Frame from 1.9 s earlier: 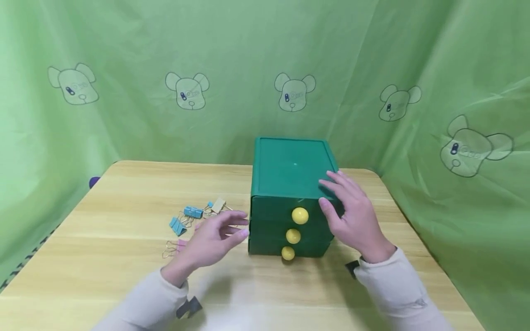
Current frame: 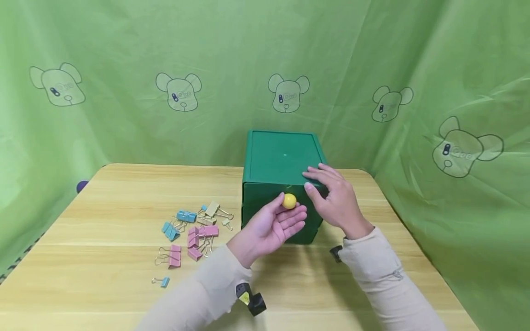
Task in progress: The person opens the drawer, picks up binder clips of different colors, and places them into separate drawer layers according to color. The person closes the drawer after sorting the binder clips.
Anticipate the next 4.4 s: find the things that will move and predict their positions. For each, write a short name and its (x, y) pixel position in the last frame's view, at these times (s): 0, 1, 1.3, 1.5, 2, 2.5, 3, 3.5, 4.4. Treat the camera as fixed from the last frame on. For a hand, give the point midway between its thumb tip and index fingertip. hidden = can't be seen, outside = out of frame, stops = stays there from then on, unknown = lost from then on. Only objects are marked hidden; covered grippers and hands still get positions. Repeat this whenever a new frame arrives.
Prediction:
green top drawer with yellow knob: (288, 196) (289, 204) (290, 208) (290, 211) (292, 217) (294, 221) stops
left hand: (304, 197) (305, 210) (305, 216) (306, 220) (308, 231) (310, 238) (311, 242) (316, 257) (273, 248)

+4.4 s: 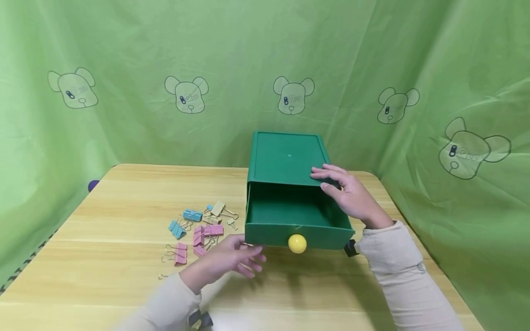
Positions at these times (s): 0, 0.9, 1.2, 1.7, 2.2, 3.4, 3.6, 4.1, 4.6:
left hand: (276, 247) (239, 225) (232, 226) (223, 246) (221, 258) (216, 253) (217, 252) (220, 250) (221, 246)

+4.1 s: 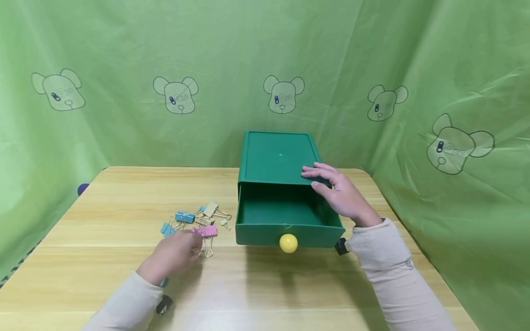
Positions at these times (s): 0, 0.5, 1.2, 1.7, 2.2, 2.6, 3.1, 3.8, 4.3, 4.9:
small pink binder clip: hidden hidden (196, 235) (196, 227) (197, 221) (200, 216) (205, 209) (214, 202) (224, 197) (238, 194)
left hand: (212, 252) (214, 247) (218, 233) (218, 227) (218, 221) (218, 215) (222, 209) (229, 204) (236, 201) (250, 200)

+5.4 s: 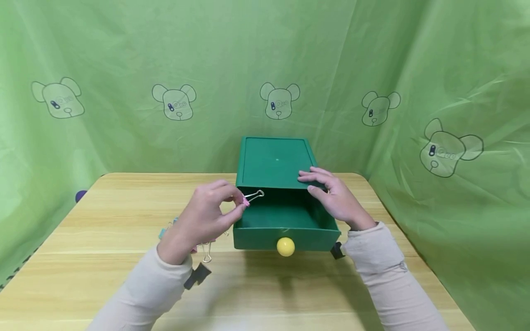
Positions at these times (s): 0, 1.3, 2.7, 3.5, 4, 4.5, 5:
left hand: (257, 205) (272, 212) (222, 223) (178, 241) (196, 190) (224, 199) (229, 211)

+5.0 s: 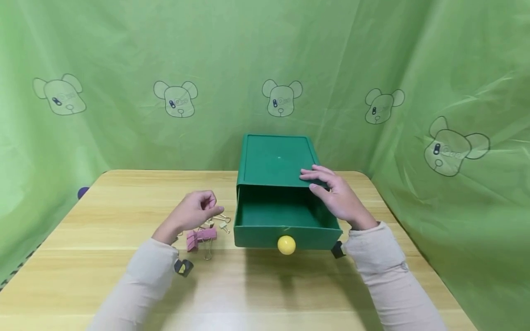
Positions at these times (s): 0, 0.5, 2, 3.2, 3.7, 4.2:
large pink binder clip: (207, 234) (207, 234) (212, 233) (217, 233) (219, 230) (219, 223)
left hand: (231, 209) (231, 221) (223, 235) (234, 232) (236, 232) (239, 223)

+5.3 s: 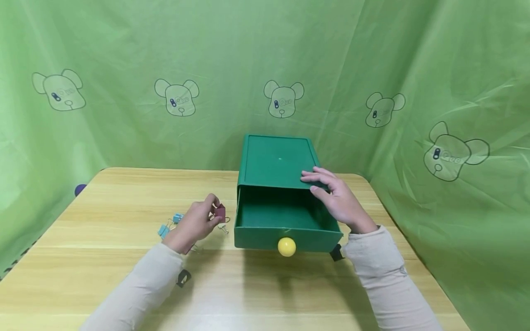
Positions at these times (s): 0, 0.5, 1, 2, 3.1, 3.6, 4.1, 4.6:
large pink binder clip: (219, 213) (219, 211) (218, 209) (220, 203) (222, 199) (220, 197) (220, 195) (222, 192)
left hand: (236, 212) (234, 211) (234, 209) (234, 204) (235, 201) (233, 198) stops

